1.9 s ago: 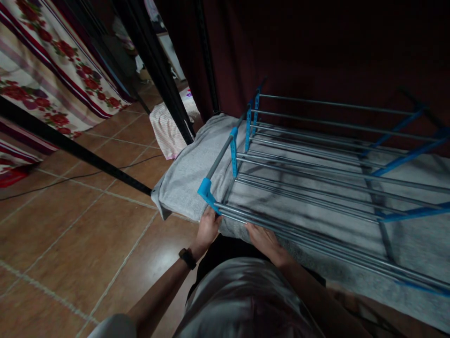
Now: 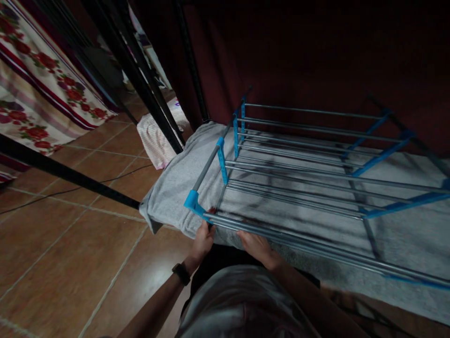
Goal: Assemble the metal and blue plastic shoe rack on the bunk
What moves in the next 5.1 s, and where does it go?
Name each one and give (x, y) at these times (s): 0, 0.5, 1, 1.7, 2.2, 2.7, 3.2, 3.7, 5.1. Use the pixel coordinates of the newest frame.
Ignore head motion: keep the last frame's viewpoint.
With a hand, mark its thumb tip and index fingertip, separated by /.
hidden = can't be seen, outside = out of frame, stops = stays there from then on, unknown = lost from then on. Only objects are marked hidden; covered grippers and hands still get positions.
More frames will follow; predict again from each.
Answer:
metal and blue plastic shoe rack: (294, 184) (283, 181) (287, 182) (286, 179) (286, 178) stops
metal rod: (299, 241) (299, 241) (299, 241) (311, 235) (307, 235) (314, 236) (313, 236) (311, 235) (301, 232)
left hand: (215, 226)/(215, 212) (214, 223)/(213, 207) (244, 243)/(254, 229) (281, 239)/(291, 236) unknown

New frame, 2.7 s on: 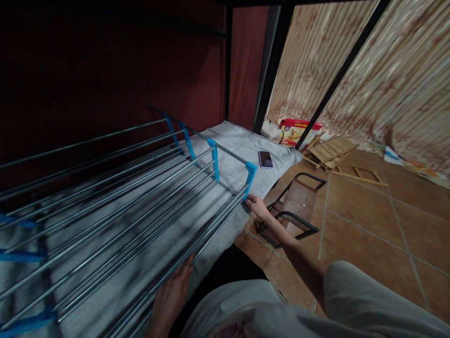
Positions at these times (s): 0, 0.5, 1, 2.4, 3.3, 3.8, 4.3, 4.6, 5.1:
metal and blue plastic shoe rack: (144, 216) (144, 217) (145, 218) (142, 215) (144, 215) (142, 215) (143, 225) (146, 224) (141, 224)
metal rod: (184, 253) (184, 254) (183, 254) (181, 259) (182, 256) (178, 257) (173, 269) (183, 261) (189, 255)
left hand: (189, 270)/(194, 255) (188, 271)/(193, 255) (187, 272)/(193, 256) (187, 273)/(194, 257) (187, 272)/(192, 257) (187, 273)/(192, 258) (191, 280)/(190, 262) (188, 293)/(184, 273) (182, 305)/(190, 285)
right hand: (246, 201)/(244, 204) (244, 200)/(248, 205) (244, 201)/(247, 205) (243, 206)/(246, 205) (244, 207)/(245, 207) (246, 209)/(244, 209) (246, 215)/(245, 204) (222, 254)/(213, 251) unknown

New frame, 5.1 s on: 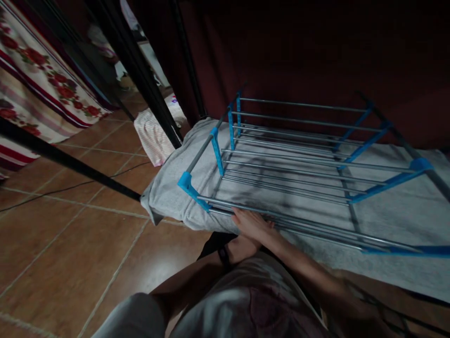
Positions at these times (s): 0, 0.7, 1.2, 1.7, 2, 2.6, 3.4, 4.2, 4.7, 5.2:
metal rod: (288, 219) (285, 220) (281, 218) (283, 219) (283, 221) (283, 226) (269, 237) (269, 237) (262, 245) (256, 253)
left hand: (264, 235)/(273, 233) (207, 207)/(206, 204) (203, 210)/(207, 207) (204, 208)/(206, 207) (203, 209)/(206, 207) (206, 207)/(207, 206) (206, 208)/(207, 199) (219, 220)/(225, 213) unknown

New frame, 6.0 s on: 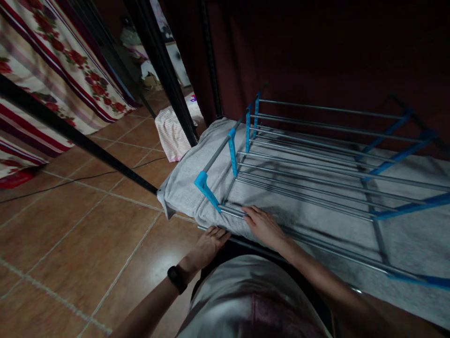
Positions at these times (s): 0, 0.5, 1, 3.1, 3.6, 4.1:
left hand: (224, 243)/(232, 238) (221, 208)/(220, 200) (220, 207)/(220, 201) unknown
right hand: (246, 217)/(240, 210) (232, 213)/(229, 210) (230, 214)/(226, 208) (250, 219)/(245, 208) outside/(437, 280) (429, 270)/(410, 258)

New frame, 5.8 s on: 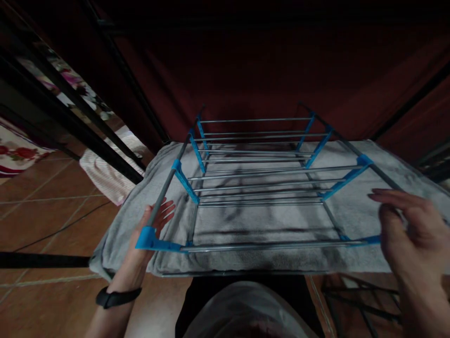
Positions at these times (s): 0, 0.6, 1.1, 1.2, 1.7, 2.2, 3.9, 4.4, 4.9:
metal and blue plastic shoe rack: (259, 184) (259, 184) (259, 184) (259, 184) (259, 184) (259, 184) (266, 178) (264, 179) (263, 177)
metal rod: (250, 273) (258, 270) (252, 270) (250, 270) (256, 268) stops
metal rod: (259, 202) (259, 202) (259, 202) (259, 202) (257, 203) (256, 199) (267, 225) (266, 229) (271, 231)
left hand: (151, 203)/(167, 199) (198, 295)/(211, 279) (205, 292)/(218, 278) (208, 294)/(221, 279) (235, 221)/(240, 212) (234, 206)/(243, 199) (249, 229)/(256, 221) unknown
right hand: (390, 209)/(375, 199) (296, 290)/(278, 275) (287, 290)/(273, 280) (287, 293)/(272, 286) (267, 214)/(258, 209) (265, 207)/(260, 202) (390, 245)/(398, 229) (385, 243)/(387, 224) (381, 246)/(385, 227)

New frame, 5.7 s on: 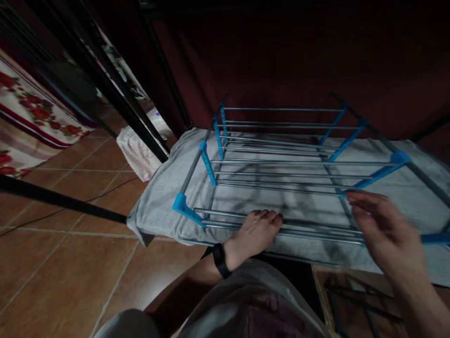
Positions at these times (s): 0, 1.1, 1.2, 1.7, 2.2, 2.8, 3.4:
metal rod: (278, 221) (279, 225) (279, 225) (280, 226) (281, 228) (281, 230) (284, 225)
left hand: (274, 227)/(281, 223) (199, 229)/(195, 222) (201, 220)/(200, 215) (200, 216)/(201, 219) (204, 219)/(201, 209) (205, 219)/(199, 206) (194, 224)/(195, 206)
right hand: (356, 213)/(348, 199) (191, 222)/(196, 212) (191, 222)/(197, 212) (189, 222)/(197, 210) (201, 220)/(198, 217) (202, 219)/(200, 219) (219, 220)/(220, 212)

